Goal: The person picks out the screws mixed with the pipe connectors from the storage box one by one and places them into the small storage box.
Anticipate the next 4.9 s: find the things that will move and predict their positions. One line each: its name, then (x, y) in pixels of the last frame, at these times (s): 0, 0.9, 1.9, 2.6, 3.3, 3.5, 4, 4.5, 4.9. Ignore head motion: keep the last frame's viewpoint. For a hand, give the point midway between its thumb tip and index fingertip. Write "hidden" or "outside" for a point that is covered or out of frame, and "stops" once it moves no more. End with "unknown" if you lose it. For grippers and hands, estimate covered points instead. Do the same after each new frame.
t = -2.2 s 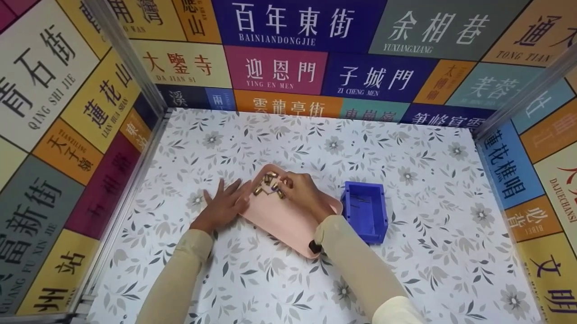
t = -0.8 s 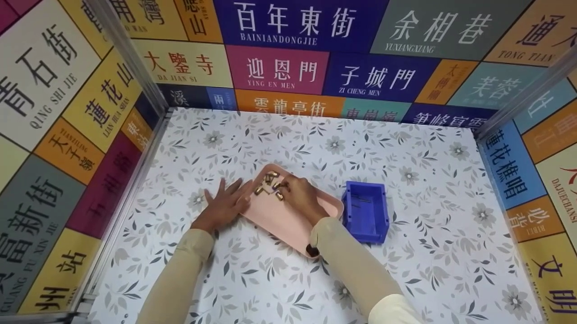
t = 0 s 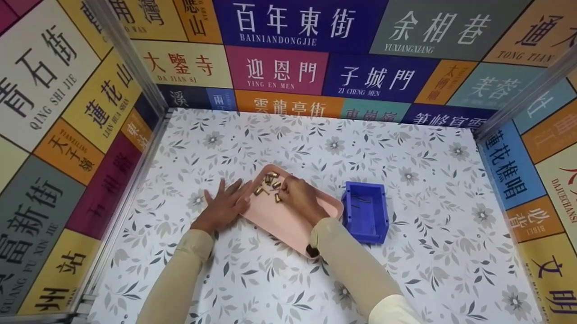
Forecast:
small thin metal screw: (278, 187) (282, 183) (325, 176) (364, 181) (367, 186) (367, 187) (366, 187) (358, 196) hidden
right hand: (289, 187) (290, 176) (330, 162) (370, 169) (374, 176) stops

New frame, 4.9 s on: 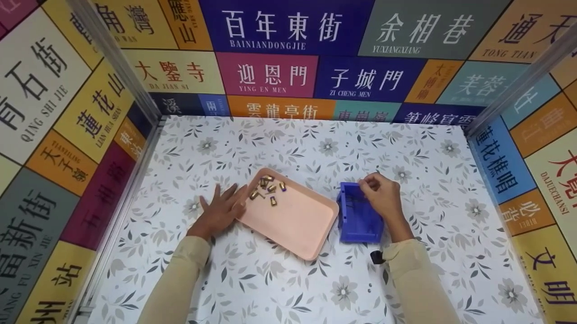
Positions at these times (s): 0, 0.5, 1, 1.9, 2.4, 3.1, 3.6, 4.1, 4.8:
right hand: (366, 178) (358, 175) (334, 170) (293, 174) (281, 177) (268, 191) stops

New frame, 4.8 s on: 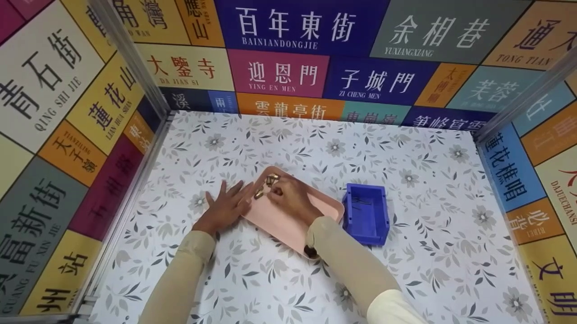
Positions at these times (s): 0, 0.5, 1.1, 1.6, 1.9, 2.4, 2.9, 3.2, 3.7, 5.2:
small thin metal screw: hidden (270, 189) (279, 182) (298, 174) (308, 171) (336, 174) (355, 180) (362, 182) (367, 186) hidden
right hand: (276, 190) (279, 187) (289, 178) (306, 171) (320, 169) (346, 172) (364, 178) (372, 181) stops

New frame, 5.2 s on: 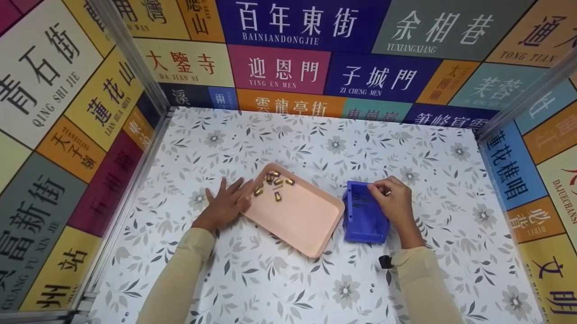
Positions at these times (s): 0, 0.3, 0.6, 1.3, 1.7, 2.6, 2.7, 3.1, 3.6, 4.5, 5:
right hand: (375, 182) (362, 180) (341, 179) (302, 171) (289, 171) (275, 180) (275, 181) (277, 183) (277, 182) (280, 184) (284, 182)

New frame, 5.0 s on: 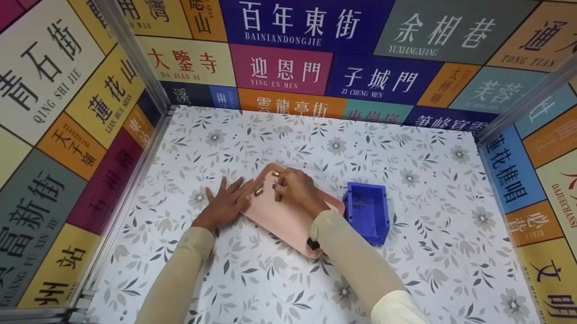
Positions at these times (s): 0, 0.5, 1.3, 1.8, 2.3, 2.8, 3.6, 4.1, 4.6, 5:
small thin metal screw: hidden hidden hidden hidden (280, 188) (287, 178) (319, 169) (344, 170) (359, 179) (361, 182)
right hand: (284, 182) (290, 180) (293, 192) (290, 188) (292, 182) (297, 177) (328, 168) (353, 168) (368, 177) (370, 181)

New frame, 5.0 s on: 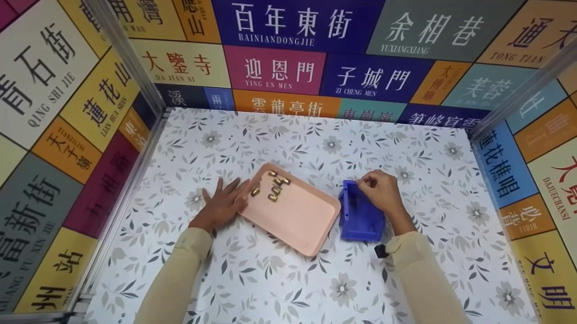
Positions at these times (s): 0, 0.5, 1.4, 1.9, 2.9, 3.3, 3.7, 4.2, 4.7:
right hand: (365, 179) (364, 180) (364, 180) (355, 180) (301, 172) (290, 174) (284, 175) (282, 180) (281, 182)

